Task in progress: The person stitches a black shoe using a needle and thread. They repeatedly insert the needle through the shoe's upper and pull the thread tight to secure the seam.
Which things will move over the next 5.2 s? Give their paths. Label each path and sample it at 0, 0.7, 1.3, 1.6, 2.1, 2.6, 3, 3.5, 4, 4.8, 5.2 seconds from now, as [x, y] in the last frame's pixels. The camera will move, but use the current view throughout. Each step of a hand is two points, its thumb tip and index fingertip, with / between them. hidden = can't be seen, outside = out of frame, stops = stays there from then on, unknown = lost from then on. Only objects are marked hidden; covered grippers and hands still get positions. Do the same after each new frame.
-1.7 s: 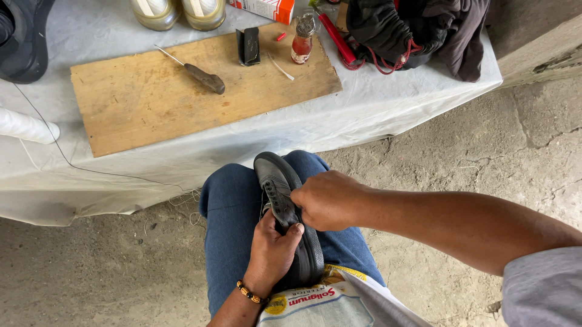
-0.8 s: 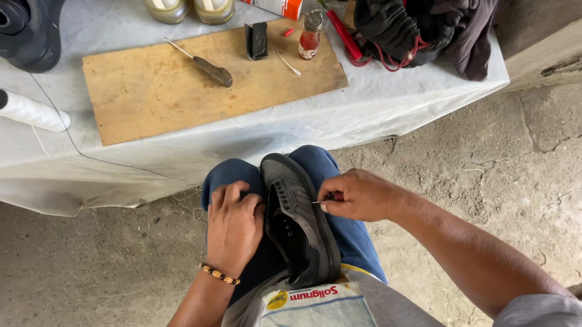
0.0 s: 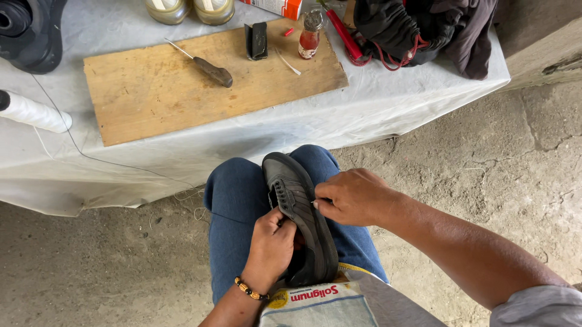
black sneaker: [301, 218] [301, 205] [309, 212] [309, 212] [309, 212] [309, 212] [309, 212] [309, 212] [309, 212] [309, 212] [303, 213]
stitching awl with red and black handle: [318, 203] [327, 196] [323, 200] [318, 194] [332, 192] [435, 177] [324, 192] [384, 160] [351, 165] [336, 185] [332, 200]
black stitching thread: [232, 220] [232, 214] [207, 191] [208, 189] [324, 192] [365, 154] [314, 134] [332, 170] [313, 125] [278, 191] [265, 213]
left hand: [291, 223]/[302, 226] [283, 219]/[285, 220] [207, 209]/[211, 202] [216, 211]/[215, 197] [269, 204]/[265, 187] [329, 174]/[333, 163] [296, 139]/[308, 125] [328, 188]/[328, 192] [280, 148]/[279, 115] [241, 208]/[237, 222] [262, 220]/[264, 210]
right hand: [319, 202]/[332, 204] [311, 203]/[316, 210] [322, 204]/[312, 207] [325, 195]/[315, 191] [335, 196]/[330, 202] [455, 181]/[423, 161] [306, 200]/[302, 195] [360, 172]/[354, 165] [332, 172]/[326, 166] [329, 195]/[307, 189] [304, 210]/[314, 187]

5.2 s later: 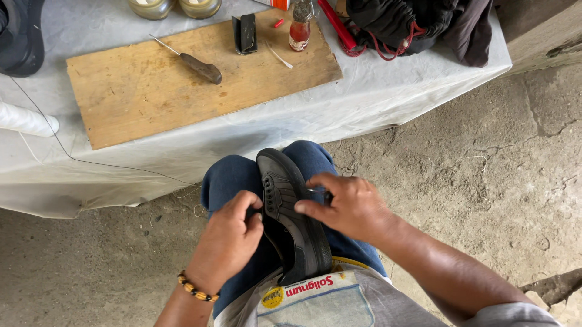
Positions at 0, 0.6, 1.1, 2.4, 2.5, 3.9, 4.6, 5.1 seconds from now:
stitching awl with red and black handle: [327, 195] [314, 196] [326, 197] [325, 203] [325, 203] [309, 195] [322, 189] [316, 191]
black stitching thread: [259, 211] [250, 204] [238, 203] [190, 174] [190, 174] [190, 174] [195, 180] [262, 205]
left hand: [256, 218]/[258, 208] [238, 195]/[220, 205] [224, 194]/[215, 191] [302, 222]/[301, 218] [302, 222]/[298, 223] [303, 222]/[300, 214] [252, 197]/[248, 193] [252, 219]/[260, 215]
right hand: [299, 207]/[309, 183] [293, 209]/[316, 203] [302, 209]/[313, 200] [324, 208]/[307, 196] [325, 206]/[307, 197] [309, 200]/[310, 200] [319, 195]/[315, 183] [316, 198]/[314, 184]

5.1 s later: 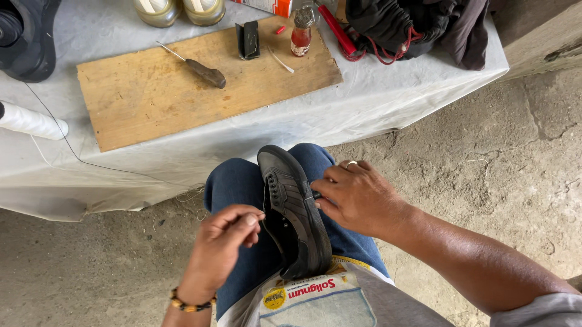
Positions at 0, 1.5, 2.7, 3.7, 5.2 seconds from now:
stitching awl with red and black handle: [318, 194] [312, 201] [357, 188] [321, 198] [332, 199]
black stitching thread: [265, 209] [232, 220] [331, 187] [226, 212] [323, 179]
left hand: [255, 222]/[263, 219] [290, 220]/[303, 201] [280, 222]/[283, 218] [281, 230]/[267, 211] [255, 224]/[256, 208]
right hand: [318, 202]/[316, 188] [312, 202]/[328, 203] [360, 172]/[348, 191] [312, 206]/[308, 204] [327, 203]/[320, 199]

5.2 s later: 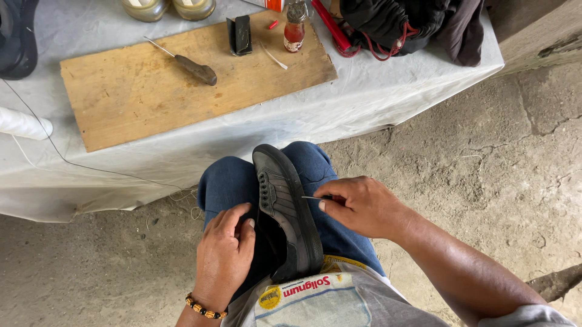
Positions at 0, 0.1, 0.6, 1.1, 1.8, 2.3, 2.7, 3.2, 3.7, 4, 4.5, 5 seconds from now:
stitching awl with red and black handle: [327, 198] [326, 198] [316, 190] [312, 193] [371, 207] [330, 189] [347, 166] [356, 159] [388, 147] [428, 151] [377, 154] [316, 188]
black stitching thread: [318, 177] [318, 177] [313, 174] [311, 180] [336, 193] [312, 169] [299, 188] [299, 138] [330, 178] [360, 141] [334, 146] [264, 234]
left hand: [249, 224]/[250, 207] [248, 222]/[249, 205] [248, 221]/[249, 204] [247, 220]/[249, 203] [314, 191]/[318, 189] [312, 172]/[317, 166] [284, 182]/[281, 151] [319, 175]/[323, 173] [280, 162]/[283, 155] [310, 192]/[307, 177] [310, 157]/[315, 127] [243, 206]/[248, 197]
right hand: [323, 202]/[316, 197] [323, 203]/[317, 198] [315, 195]/[304, 186] [319, 192]/[309, 189] [374, 205]/[354, 204] [312, 202]/[314, 198] [328, 171]/[325, 172] [333, 161]/[326, 145] [371, 145]/[361, 141] [404, 144]/[397, 136] [354, 148]/[351, 142] [311, 187]/[294, 181]

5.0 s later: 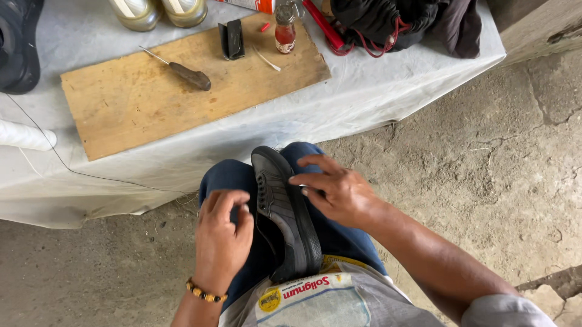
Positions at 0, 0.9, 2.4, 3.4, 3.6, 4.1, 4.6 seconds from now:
stitching awl with red and black handle: [314, 189] [327, 192] [310, 196] [312, 203] [312, 206] [311, 207] [317, 208]
black stitching thread: [264, 236] [196, 195] [195, 191] [182, 194] [182, 194] [224, 199] [247, 173]
left hand: [242, 209]/[247, 200] [250, 229]/[244, 233] [235, 201]/[215, 212] [245, 191]/[246, 184] [245, 179]/[230, 176] [214, 193]/[200, 201] [241, 163]/[240, 165]
right hand: [309, 188]/[292, 182] [305, 200]/[302, 183] [291, 214]/[310, 205] [295, 239]/[295, 188] [298, 240]/[293, 189] [285, 240]/[294, 188] [292, 242]/[296, 191]

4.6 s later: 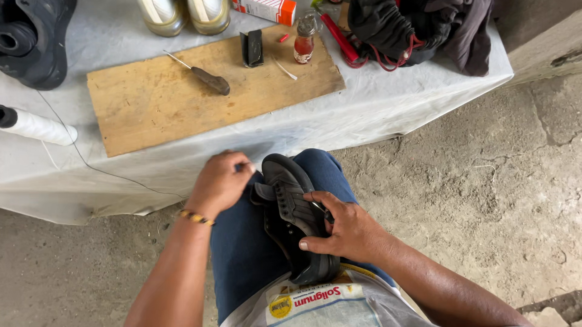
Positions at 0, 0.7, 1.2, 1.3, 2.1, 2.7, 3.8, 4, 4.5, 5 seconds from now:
stitching awl with red and black handle: [326, 214] [358, 179] [341, 219] [336, 217] [328, 215] [314, 212] [323, 209] [322, 205] [317, 207] [316, 206]
black stitching thread: [257, 177] [282, 244] [187, 197] [187, 197] [187, 197] [187, 197] [187, 197] [187, 197] [235, 223] [232, 223]
left hand: [252, 167]/[252, 168] [277, 233]/[273, 238] [310, 230]/[308, 227] [309, 231]/[308, 224] [310, 231]/[307, 227] [309, 232]/[307, 226] [283, 225]/[287, 211] [292, 226]/[298, 215] [275, 232]/[281, 236] [296, 219]/[300, 202]
right hand: [301, 246]/[306, 196] [333, 177]/[348, 155] [330, 229]/[318, 211] [331, 222]/[315, 209] [332, 217]/[314, 209] [325, 213]/[323, 215] [321, 213]/[319, 209] [322, 211]/[318, 207] [317, 209]/[323, 207] [313, 209]/[325, 207]

